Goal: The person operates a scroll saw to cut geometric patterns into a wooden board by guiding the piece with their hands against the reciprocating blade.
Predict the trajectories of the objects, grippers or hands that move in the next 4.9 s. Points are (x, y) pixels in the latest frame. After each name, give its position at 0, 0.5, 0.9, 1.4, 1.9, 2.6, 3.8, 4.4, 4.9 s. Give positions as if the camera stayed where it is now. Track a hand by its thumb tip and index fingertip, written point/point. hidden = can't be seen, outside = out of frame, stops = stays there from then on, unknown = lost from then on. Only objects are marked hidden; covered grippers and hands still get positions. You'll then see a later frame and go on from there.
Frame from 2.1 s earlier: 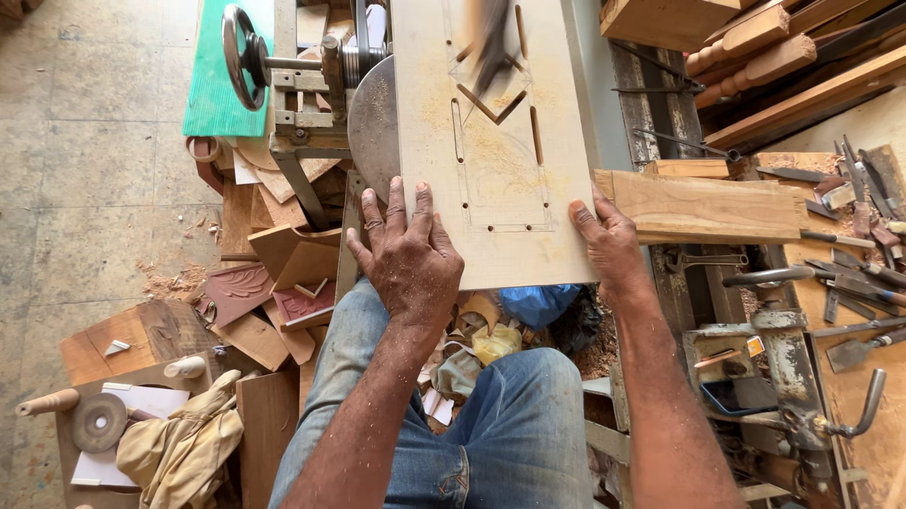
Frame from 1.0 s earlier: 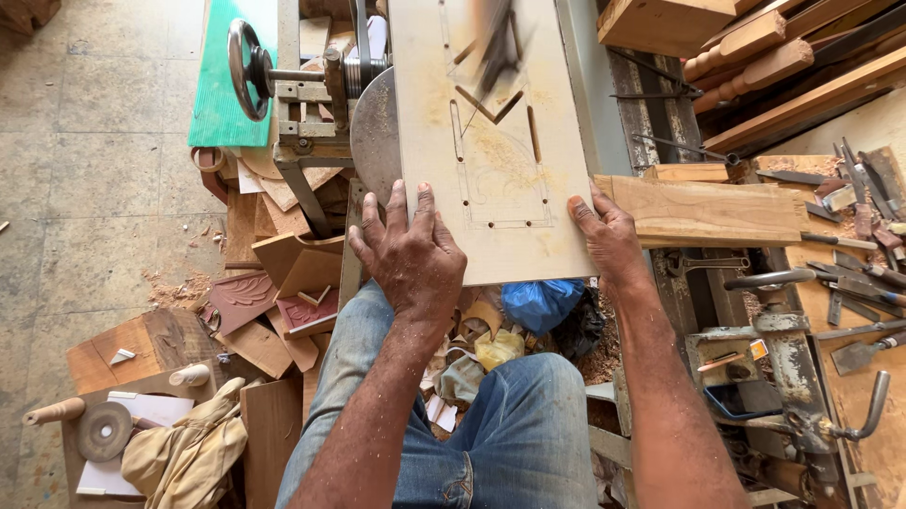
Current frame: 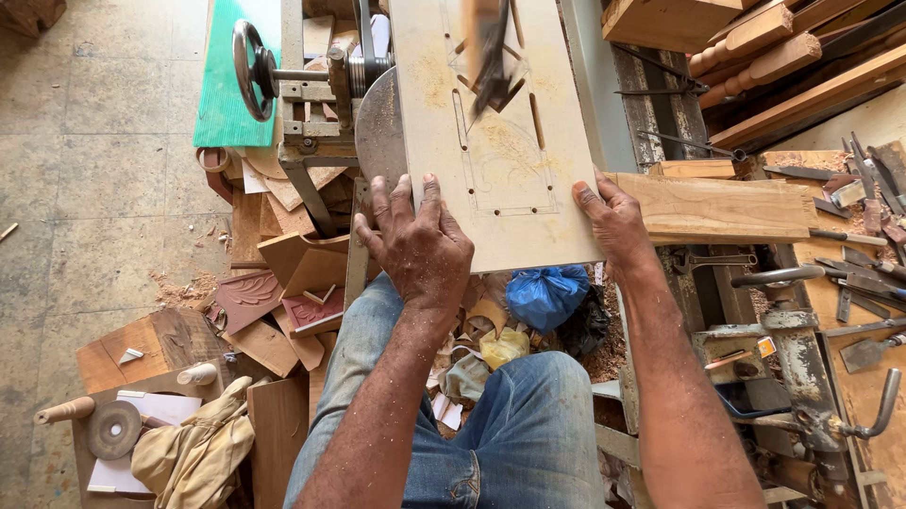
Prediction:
pale wooden board with cut-out pattern: (493, 96) (490, 93) (489, 93) (482, 89) (479, 91) (464, 85) (441, 80) (453, 74) (496, 82)
left hand: (438, 206)/(429, 182) (439, 201)/(430, 178) (440, 201)/(430, 177) (441, 203)/(428, 177) (441, 205)/(427, 177) (451, 208)/(429, 176) (489, 214)/(442, 183) (477, 216)/(436, 181) (419, 191)/(412, 153)
right hand: (579, 189)/(586, 171) (579, 182)/(584, 164) (575, 174)/(589, 163) (580, 162)/(593, 160) (578, 159)/(591, 158) (579, 153)/(594, 148) (565, 113)/(568, 105) (571, 124)/(581, 117) (573, 189)/(568, 206)

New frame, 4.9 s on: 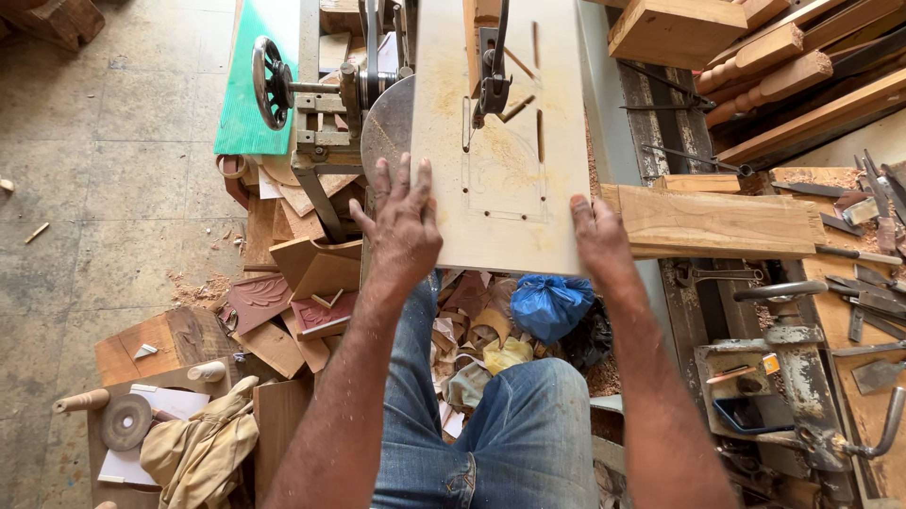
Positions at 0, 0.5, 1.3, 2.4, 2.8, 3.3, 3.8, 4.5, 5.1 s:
pale wooden board with cut-out pattern: (503, 93) (533, 105) (513, 112) (517, 113) (527, 113) (515, 110) (542, 119) (568, 133) (559, 136)
left hand: (427, 195)/(422, 159) (429, 181)/(431, 157) (430, 200)/(427, 174) (429, 192)/(427, 170) (424, 182)/(427, 158) (426, 187)/(425, 164) (426, 175)/(432, 157) (421, 151)/(434, 136) (406, 142)/(396, 99)
right hand: (576, 196)/(573, 213) (581, 224)/(568, 233) (584, 212)/(571, 218) (584, 217)/(570, 227) (580, 223)/(562, 225) (581, 211)/(565, 221) (576, 240)/(561, 235) (543, 267)/(532, 260) (573, 252)/(534, 253)

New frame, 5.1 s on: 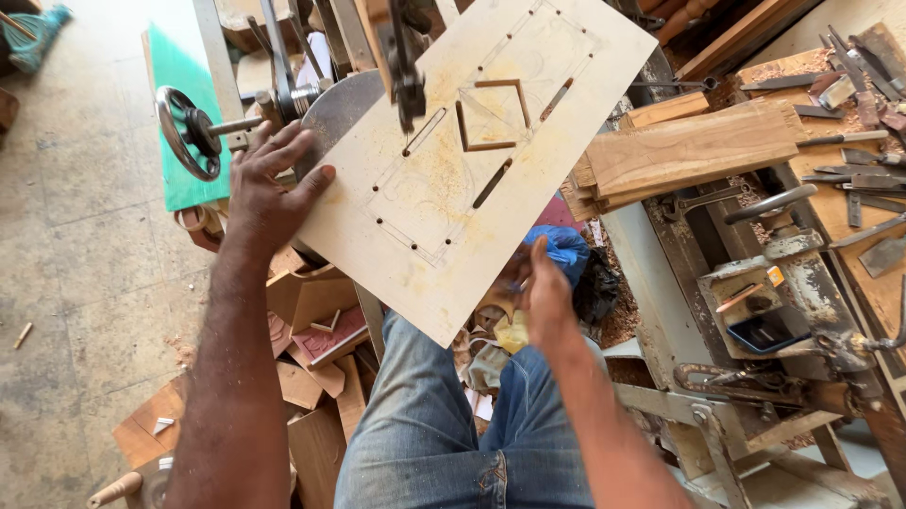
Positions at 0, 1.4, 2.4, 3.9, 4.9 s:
pale wooden board with cut-out pattern: (491, 122) (510, 111) (514, 130) (410, 242) (429, 253)
wooden saw arm with metal blade clamp: (403, 68) (403, 68) (403, 68) (389, 50) outside
left hand: (331, 176)/(308, 134) (556, 395)/(555, 337) (525, 319)/(512, 287) (426, 135)/(416, 117) (325, 191)/(292, 180)
right hand: (535, 240)/(498, 247) (616, 95)/(590, 87) (622, 134)/(593, 130) outside (549, 69)/(516, 98)

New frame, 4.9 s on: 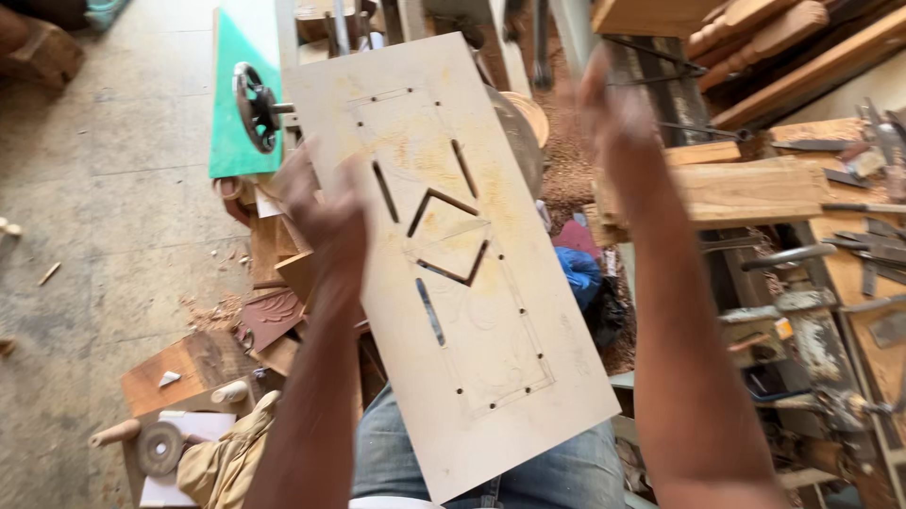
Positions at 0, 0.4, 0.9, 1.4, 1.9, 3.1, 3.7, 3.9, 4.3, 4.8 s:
pale wooden board with cut-out pattern: (450, 238) (451, 217) (524, 301) (526, 352) (504, 235) (532, 201) (523, 218) (527, 215) (513, 218) (485, 207)
left hand: (365, 166)/(335, 151) (348, 209)/(376, 242) (566, 205)/(517, 223) (608, 312)/(576, 287) (283, 152)/(278, 142) (450, 155)/(453, 153) (444, 130)/(451, 136) (446, 133)/(452, 135) (427, 138)/(424, 117) (457, 122)/(453, 109)
right hand: (586, 78)/(552, 105) (568, 210)/(563, 238) (679, 292)/(745, 230) (630, 341)/(656, 341) (585, 249)/(554, 267) (573, 266)/(553, 284) (589, 257)/(567, 269) (589, 258)/(572, 277) (598, 252)/(573, 273) outside

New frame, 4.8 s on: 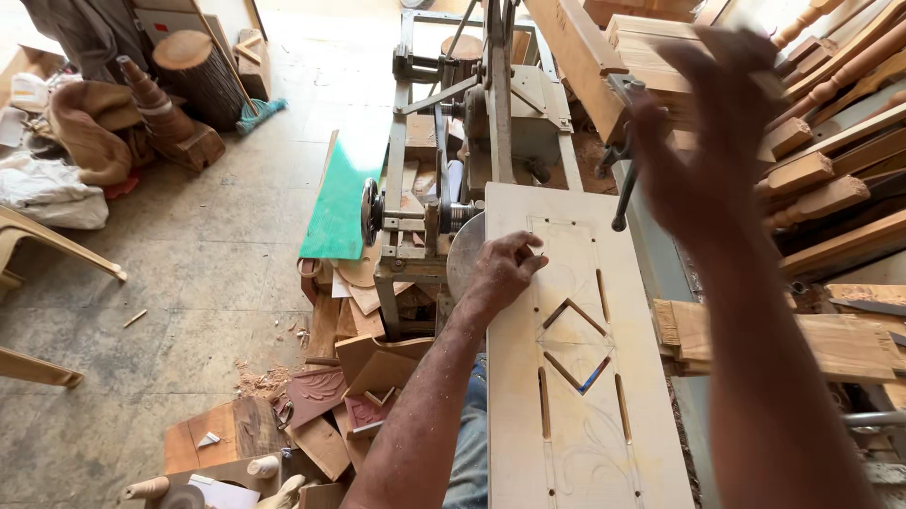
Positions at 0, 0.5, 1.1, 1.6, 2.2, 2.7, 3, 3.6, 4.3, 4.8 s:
pale wooden board with cut-out pattern: (575, 346) (575, 346) (575, 346) (575, 346) (575, 346) (583, 350) (574, 349) (596, 357) (629, 311) (629, 311)
wooden saw arm with metal blade clamp: (617, 106) (557, 184) (563, 183) (582, 207) stops
left hand: (546, 259)/(542, 247) (540, 254)/(540, 242) (541, 262)/(550, 247) (536, 223)/(546, 213) (522, 240)/(535, 226) (503, 242)/(490, 217) (502, 243)/(489, 218) (509, 250)/(493, 220) (516, 274)/(484, 249) (517, 273)/(485, 247)
right hand: (636, 129)/(658, 82) (515, 215)/(526, 186) (526, 215)/(555, 163) (552, 317)/(556, 276) (594, 181)/(594, 183) (655, 353)/(634, 351) (611, 314)/(589, 308) (678, 478)/(667, 436) (732, 334)/(720, 335) (731, 333)/(719, 336)

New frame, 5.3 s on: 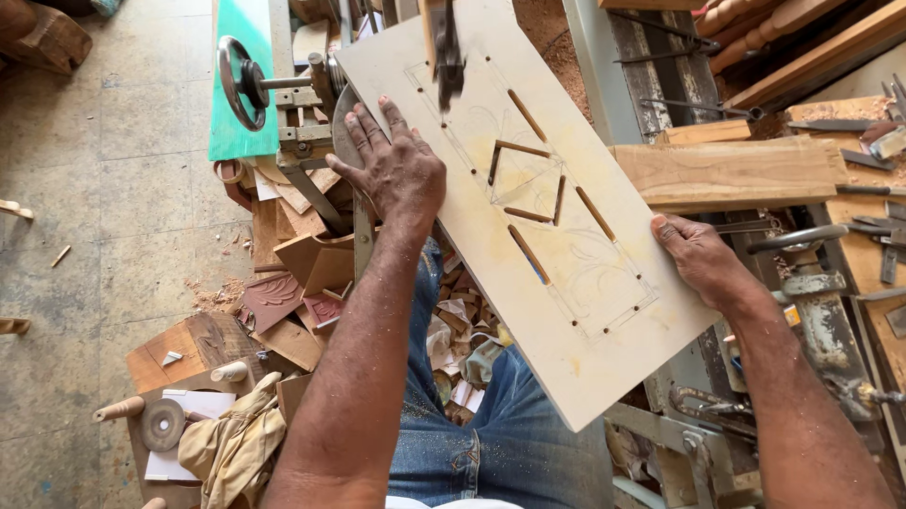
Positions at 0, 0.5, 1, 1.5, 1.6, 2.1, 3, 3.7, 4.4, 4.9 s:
pale wooden board with cut-out pattern: (527, 184) (507, 194) (494, 191) (491, 191) (491, 191) (485, 189) (478, 187) (477, 177) (477, 172) (473, 169)
left hand: (410, 131)/(376, 100) (409, 116)/(387, 79) (410, 108)/(394, 70) (412, 105)/(398, 66) (411, 105)/(400, 65) (410, 102)/(399, 63) (409, 95)/(399, 56) (406, 89)/(394, 51) (405, 85)/(390, 47) (401, 81)/(388, 41)
right hand: (655, 222)/(637, 226) (632, 302)/(624, 272) (616, 317)/(608, 289) (613, 320)/(604, 296) (610, 321)/(599, 301) (605, 324)/(597, 300) (598, 322)/(590, 297) (607, 303)/(598, 278) (605, 299)/(596, 275) (604, 295)/(595, 270)

